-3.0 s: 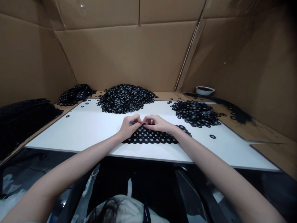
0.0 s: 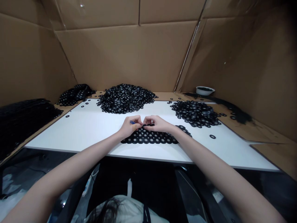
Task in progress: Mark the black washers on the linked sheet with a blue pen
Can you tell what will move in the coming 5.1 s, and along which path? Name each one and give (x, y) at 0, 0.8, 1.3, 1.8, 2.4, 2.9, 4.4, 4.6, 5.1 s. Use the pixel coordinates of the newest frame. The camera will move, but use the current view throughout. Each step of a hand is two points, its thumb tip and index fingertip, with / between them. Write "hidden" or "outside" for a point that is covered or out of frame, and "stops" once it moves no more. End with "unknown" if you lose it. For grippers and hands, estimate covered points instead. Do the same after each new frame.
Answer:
right hand: (145, 128)/(146, 127) (146, 129)/(146, 128) (146, 130)/(147, 129) (146, 131)/(147, 128) (146, 131)/(145, 129) (145, 132)/(144, 129) (145, 136)/(144, 129) stops

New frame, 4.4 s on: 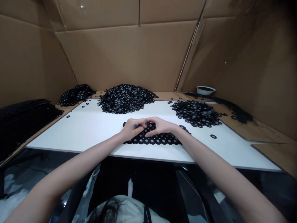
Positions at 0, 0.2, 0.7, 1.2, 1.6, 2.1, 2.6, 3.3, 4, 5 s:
left hand: (144, 127)/(145, 131) (144, 127)/(145, 130) (145, 126)/(146, 129) (145, 125)/(146, 128) (143, 125)/(144, 128) (142, 125)/(142, 128) (143, 128)/(143, 130) (145, 131)/(144, 136) (148, 129)/(149, 127) (148, 125)/(149, 125)

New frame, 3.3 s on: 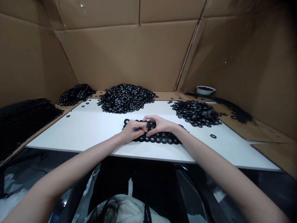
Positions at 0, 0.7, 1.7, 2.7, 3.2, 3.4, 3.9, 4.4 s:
left hand: (145, 131)/(144, 136) (148, 129)/(149, 127) (149, 125)/(150, 125) (149, 129)/(150, 126) (148, 127)/(149, 127) (146, 126)/(147, 127) (144, 128)/(146, 127) (144, 131)/(145, 130)

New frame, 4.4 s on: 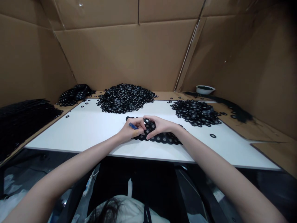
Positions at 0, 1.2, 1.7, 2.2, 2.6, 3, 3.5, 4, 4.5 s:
left hand: (143, 130)/(144, 130) (145, 134)/(145, 137) (144, 135)/(145, 138) (145, 134)/(145, 136) (144, 133)/(144, 133) (142, 127)/(142, 128) (140, 123)/(140, 125) stops

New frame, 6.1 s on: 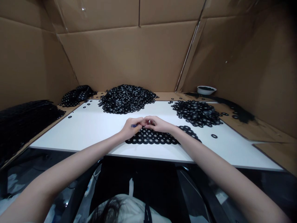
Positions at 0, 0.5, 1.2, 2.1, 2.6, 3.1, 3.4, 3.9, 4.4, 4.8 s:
right hand: (145, 127)/(145, 127) (144, 126)/(145, 126) (145, 126)/(144, 127) (144, 132)/(148, 129) (144, 132)/(145, 129) (144, 132)/(144, 129) (144, 132)/(144, 130) (145, 137)/(143, 127) stops

